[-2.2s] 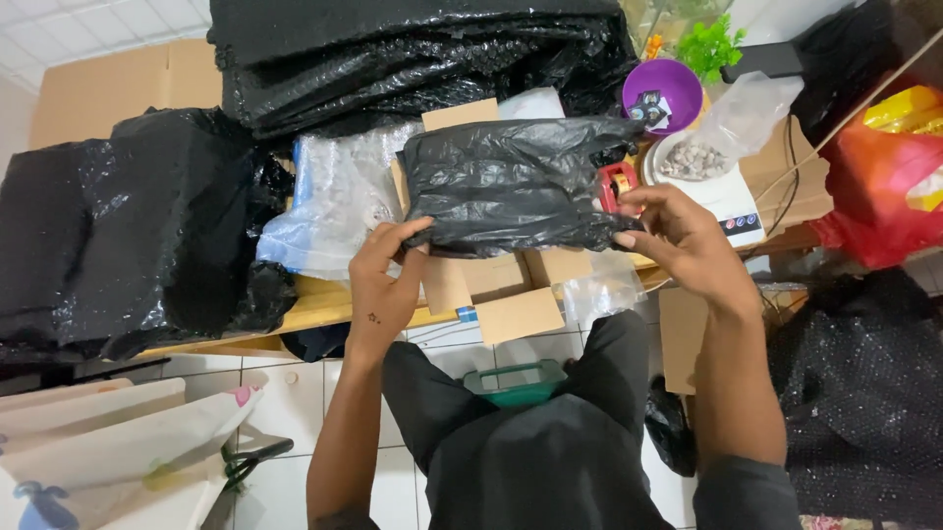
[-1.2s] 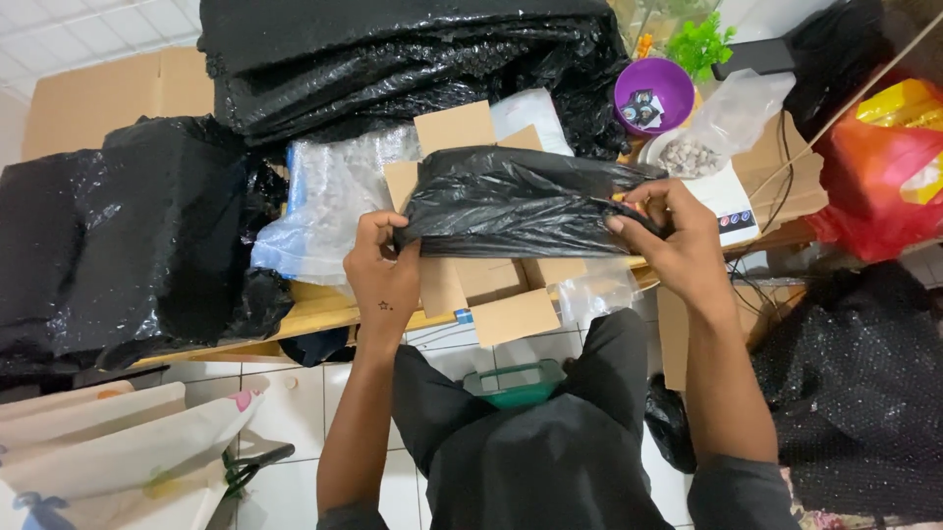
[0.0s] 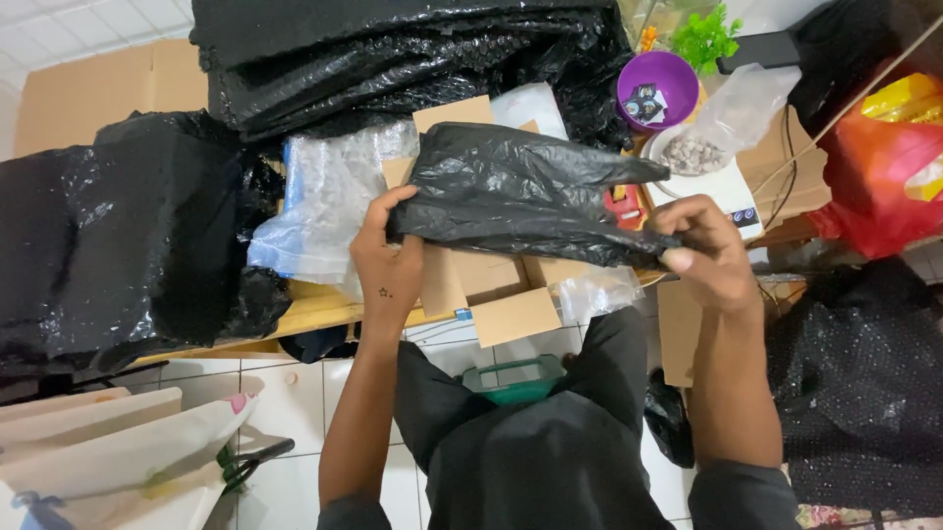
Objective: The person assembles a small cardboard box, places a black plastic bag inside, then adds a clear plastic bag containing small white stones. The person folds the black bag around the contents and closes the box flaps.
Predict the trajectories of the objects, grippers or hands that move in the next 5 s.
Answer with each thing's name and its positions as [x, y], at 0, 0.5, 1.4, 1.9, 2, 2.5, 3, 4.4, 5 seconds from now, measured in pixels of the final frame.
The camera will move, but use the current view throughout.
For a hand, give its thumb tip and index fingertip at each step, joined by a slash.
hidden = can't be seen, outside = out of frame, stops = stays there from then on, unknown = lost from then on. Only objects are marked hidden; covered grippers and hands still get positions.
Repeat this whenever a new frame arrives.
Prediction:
small black plastic bag: [516, 191] [527, 201] [539, 198] [564, 211] [564, 208] [554, 195] [581, 185] [522, 267] [522, 267]
clear bag of white stones: [716, 128] [716, 128] [716, 128] [716, 128] [716, 128] [716, 128] [716, 128] [610, 155] [505, 205]
left hand: [408, 219]/[415, 188] [401, 216]/[426, 182] [457, 251]/[435, 186] [504, 283]/[478, 242] [503, 280]/[480, 246] [506, 255]/[502, 188] [523, 252]/[507, 192] [570, 221]/[549, 141] [479, 207]/[470, 148]
right hand: [667, 256]/[659, 221] [662, 237]/[657, 220] [675, 214]/[668, 221] [605, 200]/[626, 161] [600, 186]/[613, 153] [582, 181]/[591, 147] [654, 142]/[663, 98] [636, 122]/[639, 123] [508, 205]/[508, 183]

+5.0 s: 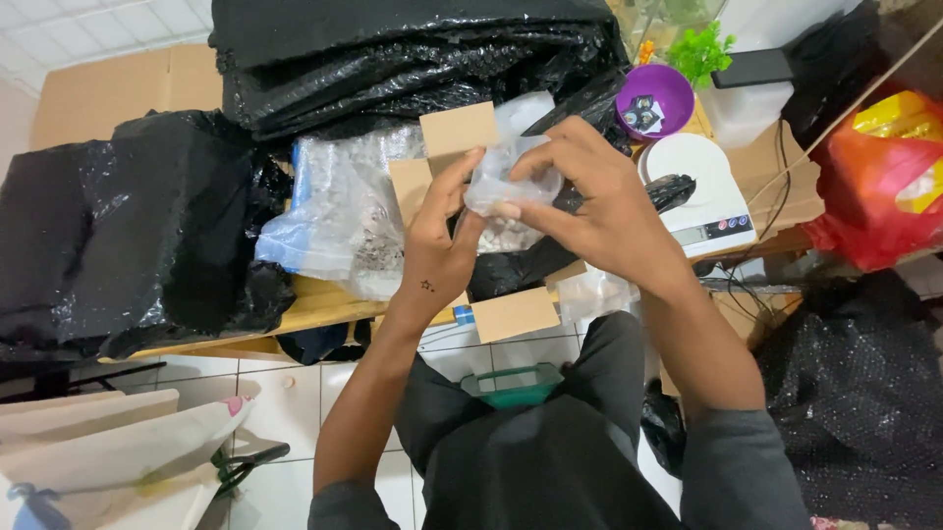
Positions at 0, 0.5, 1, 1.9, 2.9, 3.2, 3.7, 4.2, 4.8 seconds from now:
clear bag of white stones: [510, 199] [510, 220] [494, 208] [485, 225] [485, 218] [492, 214] [486, 211] [488, 217] [481, 212]
left hand: [484, 200]/[478, 144] [479, 206]/[481, 183] [466, 190]/[479, 177] [448, 210]/[461, 192] [436, 208]/[450, 174] [476, 226]/[472, 203] [474, 217]/[456, 225] [484, 217]/[463, 225] [459, 207]/[443, 215]
right hand: [513, 198]/[513, 176] [520, 182]/[530, 174] [508, 174]/[514, 169] [515, 196]/[505, 179] [532, 156]/[515, 146] [537, 151]/[523, 143] [539, 142]/[544, 136] [509, 147]/[510, 153] [512, 129]/[537, 142]

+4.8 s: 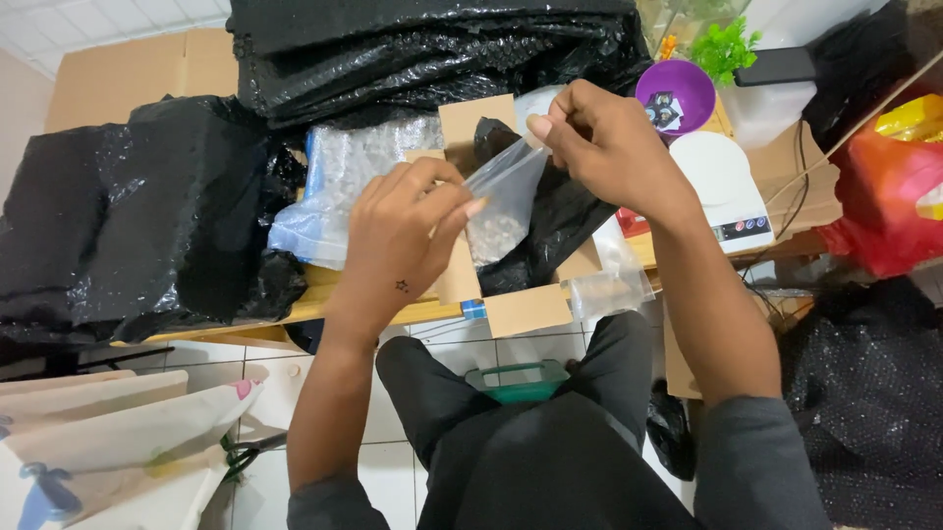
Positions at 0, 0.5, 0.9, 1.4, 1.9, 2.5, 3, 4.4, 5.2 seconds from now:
clear bag of white stones: [502, 206] [504, 210] [508, 208] [507, 214] [509, 207] [512, 212] [515, 197] [524, 211] [529, 199]
left hand: [480, 201]/[462, 208] [489, 212]/[475, 221] [503, 231]/[474, 236] [485, 234]/[468, 241] [488, 226]/[481, 233] [530, 250]/[495, 200] [487, 173]/[490, 184] [495, 138]/[491, 155] [556, 257]/[546, 213]
right hand: [536, 122]/[560, 137] [531, 136]/[533, 133] [530, 127]/[545, 140] [540, 151]/[532, 138] [567, 149]/[520, 134] [547, 146]/[531, 144] [559, 104]/[546, 108] [596, 158]/[580, 154] [590, 150]/[561, 165]

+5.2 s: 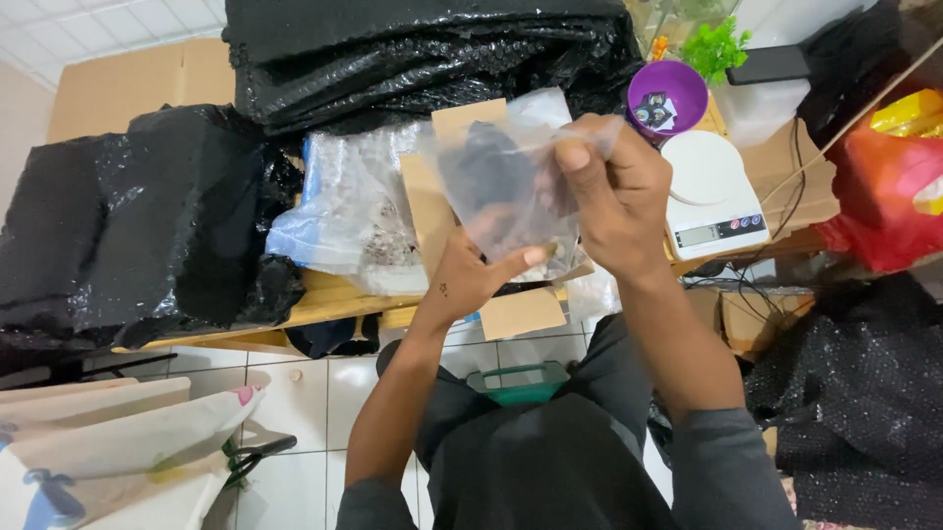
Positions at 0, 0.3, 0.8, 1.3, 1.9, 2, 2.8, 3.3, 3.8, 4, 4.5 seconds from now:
clear bag of white stones: [516, 199] [534, 192] [532, 180] [520, 179] [515, 191] [515, 197] [515, 217] [518, 231] [522, 254] [522, 244] [524, 224]
left hand: [545, 256]/[535, 212] [528, 236]/[542, 227] [518, 229]/[534, 219] [493, 199]/[524, 206] [476, 195]/[499, 199] [475, 195]/[491, 195] [488, 207]/[493, 197] [485, 218]/[490, 201] [487, 230]/[495, 223] [464, 218]/[469, 215] [479, 207]/[456, 151]
right hand: [571, 149]/[545, 164] [602, 113]/[574, 125] [601, 106]/[598, 70] [565, 173]/[563, 170] [576, 174]/[608, 144] [572, 174]/[590, 157] [573, 203]/[567, 165] [579, 199]/[577, 194] [592, 228]/[581, 220] [568, 304]/[556, 201] [537, 276]/[539, 214]

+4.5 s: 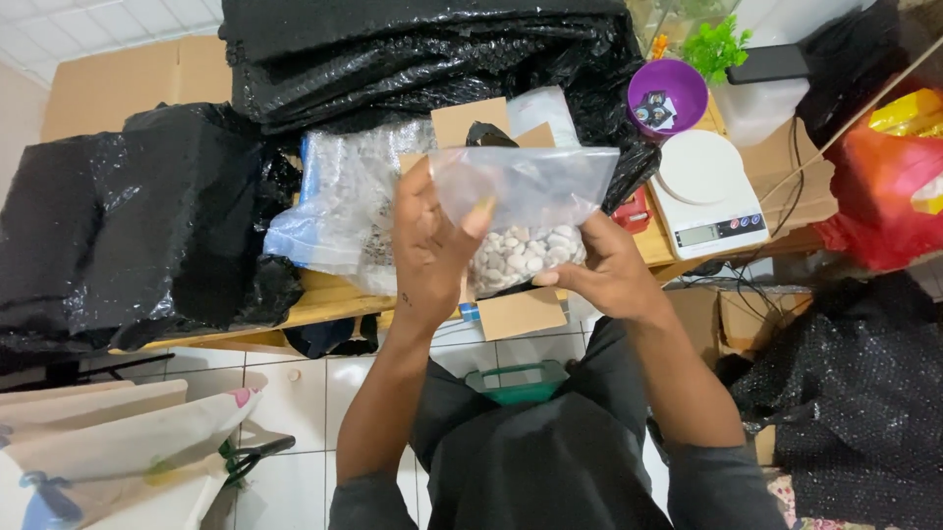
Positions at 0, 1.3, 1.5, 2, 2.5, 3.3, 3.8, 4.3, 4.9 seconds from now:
clear bag of white stones: [526, 224] [507, 204] [514, 201] [512, 207] [507, 206] [501, 210] [503, 245] [514, 250] [519, 261]
left hand: [482, 208]/[458, 150] [479, 191]/[491, 186] [492, 197]/[493, 194] [493, 197]/[493, 189] [468, 205]/[475, 237] [468, 207]/[476, 234] [461, 230]/[471, 222] [475, 239]/[482, 216] [470, 249]/[478, 245]
right hand: [538, 276]/[540, 214] [524, 227]/[519, 187] [527, 221]/[521, 184] [530, 212]/[518, 199] [528, 197]/[514, 203] [563, 175]/[562, 161] [552, 250]/[543, 203] [562, 228]/[553, 235] [566, 235]/[560, 236]

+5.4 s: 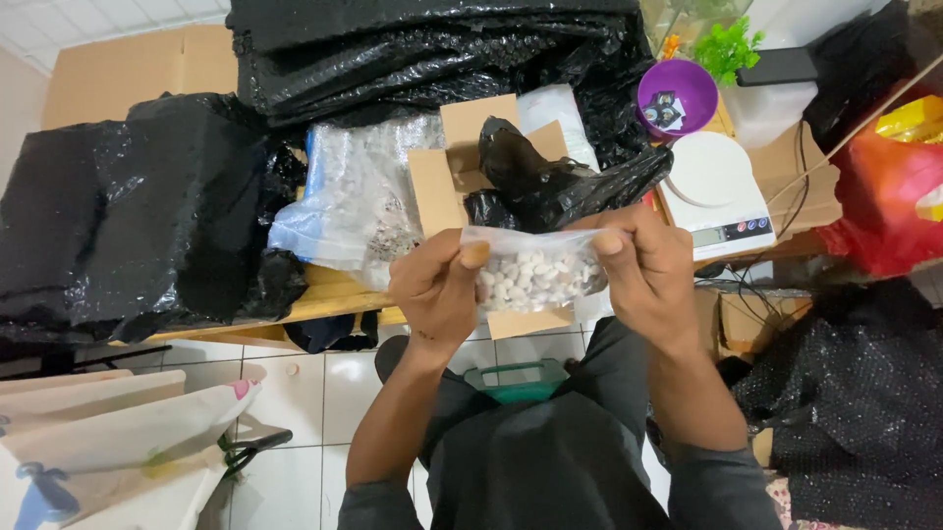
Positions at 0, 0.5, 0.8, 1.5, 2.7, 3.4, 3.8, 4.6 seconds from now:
clear bag of white stones: [536, 269] [531, 248] [534, 244] [523, 237] stops
left hand: [471, 252]/[484, 246] [522, 283]/[499, 191] [533, 299]/[514, 216] [514, 275]/[493, 209] [506, 270]/[506, 230] [503, 271]/[496, 227] [505, 274]/[500, 233] [430, 230]/[470, 208]
right hand: [607, 234]/[590, 248] [610, 203]/[591, 219] [610, 201]/[593, 216] [575, 247]/[559, 188] [558, 258]/[557, 216] [543, 276]/[543, 219] [550, 268]/[547, 228] [551, 245]/[541, 205]

